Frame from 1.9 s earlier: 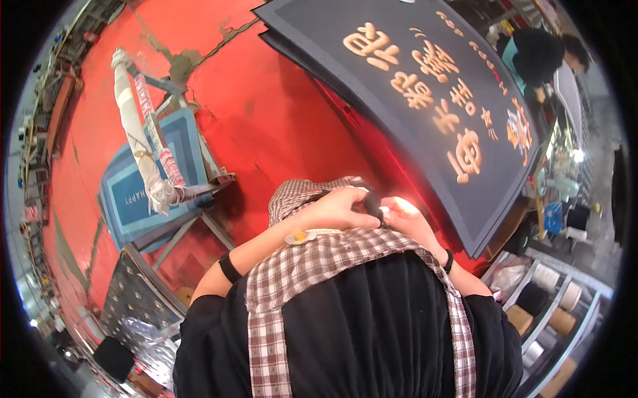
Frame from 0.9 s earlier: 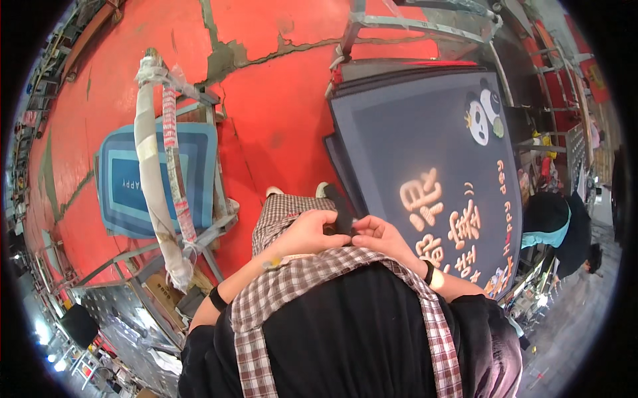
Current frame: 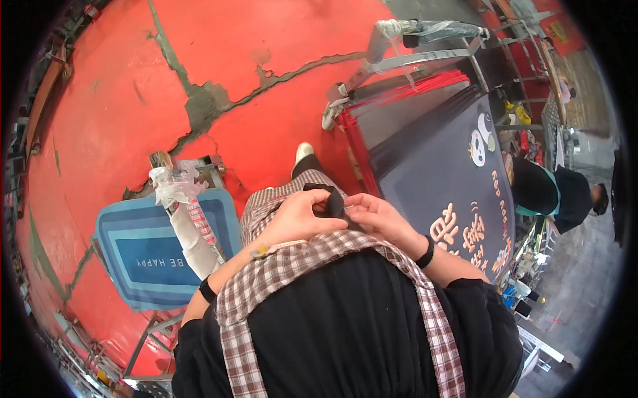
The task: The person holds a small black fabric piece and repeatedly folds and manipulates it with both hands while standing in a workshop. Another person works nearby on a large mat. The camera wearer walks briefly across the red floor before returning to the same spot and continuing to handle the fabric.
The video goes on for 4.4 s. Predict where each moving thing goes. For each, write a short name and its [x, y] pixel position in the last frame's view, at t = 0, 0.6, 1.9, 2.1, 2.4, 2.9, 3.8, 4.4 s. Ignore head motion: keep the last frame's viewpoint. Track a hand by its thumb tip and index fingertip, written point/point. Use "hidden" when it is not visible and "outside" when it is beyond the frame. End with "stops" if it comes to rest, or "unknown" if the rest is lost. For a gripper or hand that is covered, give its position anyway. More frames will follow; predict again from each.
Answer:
black fabric strip: [334, 205] [331, 89] outside outside outside outside outside outside
left hand: [343, 225]/[337, 210] [341, 97]/[332, 90] outside outside outside outside outside outside
right hand: [352, 214]/[344, 207] [346, 96]/[343, 101] outside outside outside outside outside outside

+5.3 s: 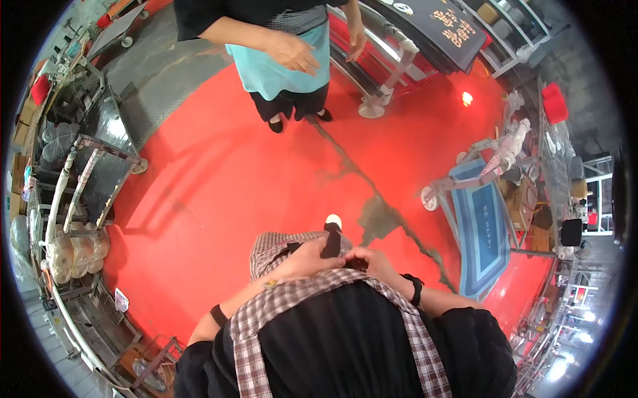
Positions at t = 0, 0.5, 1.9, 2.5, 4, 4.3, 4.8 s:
black fabric strip: [332, 244] [294, 260] hidden [282, 276] [296, 266] [274, 254] [289, 246]
left hand: [344, 261]/[340, 248] [308, 279]/[309, 271] [289, 299]/[289, 290] [295, 296]/[292, 291] [299, 287]/[299, 278] [282, 266]/[290, 254] [303, 256]/[306, 259]
right hand: [343, 272]/[342, 261] [313, 285]/[308, 278] [297, 304]/[296, 289] [299, 309]/[304, 295] [345, 324]/[339, 319] [324, 296]/[323, 295] [302, 274]/[303, 260]

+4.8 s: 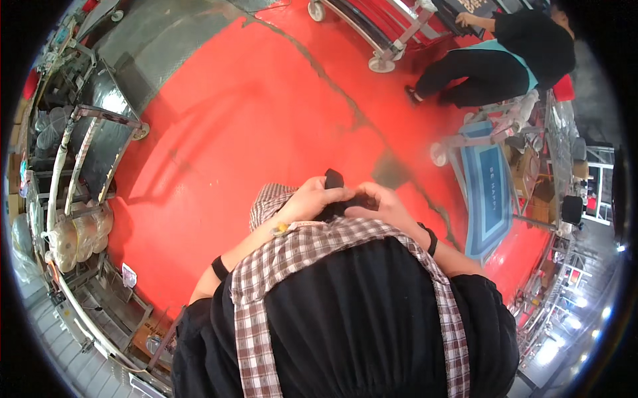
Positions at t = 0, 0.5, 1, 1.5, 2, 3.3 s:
black fabric strip: [334, 182] [352, 171] [361, 159] [366, 151] [373, 148] [396, 162]
left hand: [350, 192]/[352, 196] [371, 180]/[371, 185] [378, 167]/[380, 171] [385, 160]/[385, 163] [384, 145]/[387, 157] [391, 166]/[393, 160]
right hand: [349, 212]/[347, 198] [367, 204]/[369, 191] [377, 190]/[377, 179] [383, 183]/[380, 178] [385, 171]/[376, 167] [413, 161]/[396, 172]

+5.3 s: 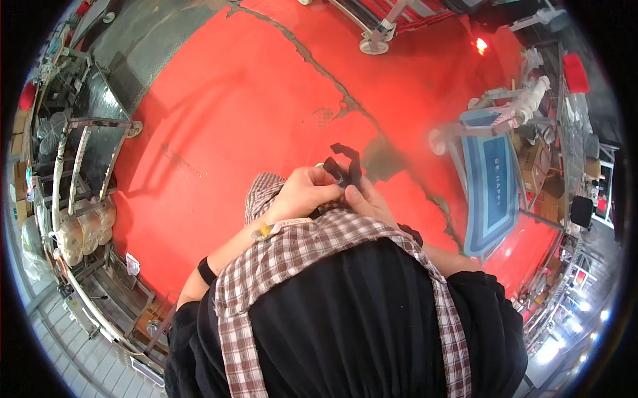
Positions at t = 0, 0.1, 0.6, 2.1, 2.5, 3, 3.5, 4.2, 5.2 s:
black fabric strip: [347, 171] [352, 170] [375, 174] [372, 174] [369, 172] hidden hidden [381, 182] [382, 211]
left hand: [341, 190]/[338, 191] [344, 190]/[343, 192] [363, 192]/[361, 175] [351, 184]/[349, 163] [351, 183]/[350, 165] [348, 178]/[357, 158] [362, 177]/[362, 181] [367, 194]/[371, 195] [364, 225]/[380, 209]
right hand: [350, 185]/[336, 167] [354, 188]/[342, 169] [378, 187]/[364, 173] [365, 190]/[361, 185] [362, 191]/[360, 186] [368, 174]/[364, 162] [373, 177]/[372, 161] [386, 181]/[384, 165] [409, 197]/[406, 197]

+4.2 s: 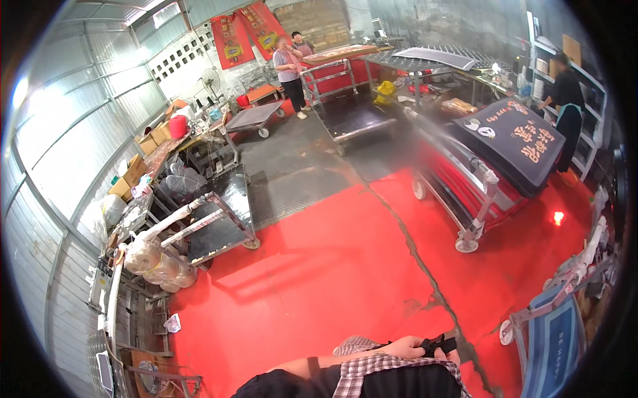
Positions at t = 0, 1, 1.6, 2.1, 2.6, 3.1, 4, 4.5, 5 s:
black fabric strip: [437, 346] [430, 363] [364, 384] [353, 393] outside outside hidden hidden hidden
left hand: [423, 353]/[426, 355] [414, 370]/[429, 362] [348, 387]/[362, 384] [334, 392]/[347, 393] outside outside unknown
right hand: [440, 346]/[442, 336] [453, 355]/[451, 355] [396, 378]/[389, 381] [383, 391]/[374, 389] outside outside unknown

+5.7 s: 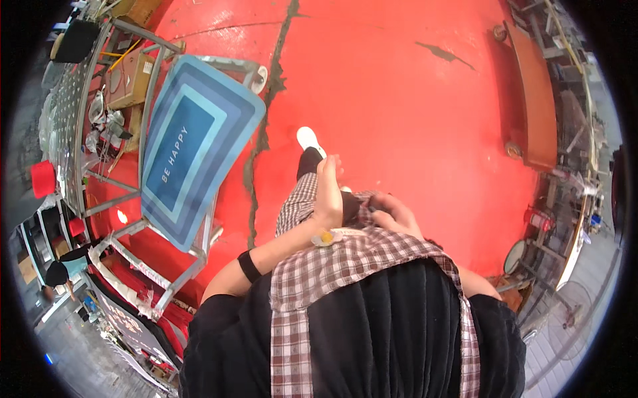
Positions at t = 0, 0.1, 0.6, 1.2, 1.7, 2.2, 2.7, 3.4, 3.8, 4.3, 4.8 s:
black fabric strip: [354, 208] [353, 176] [385, 40] outside outside outside outside hidden hidden hidden hidden
left hand: [328, 158]/[337, 156] [324, 127]/[334, 129] [380, 1]/[378, 9] outside outside outside unknown
right hand: [374, 214]/[368, 204] [382, 181]/[377, 168] [384, 57]/[384, 48] outside outside outside outside unknown

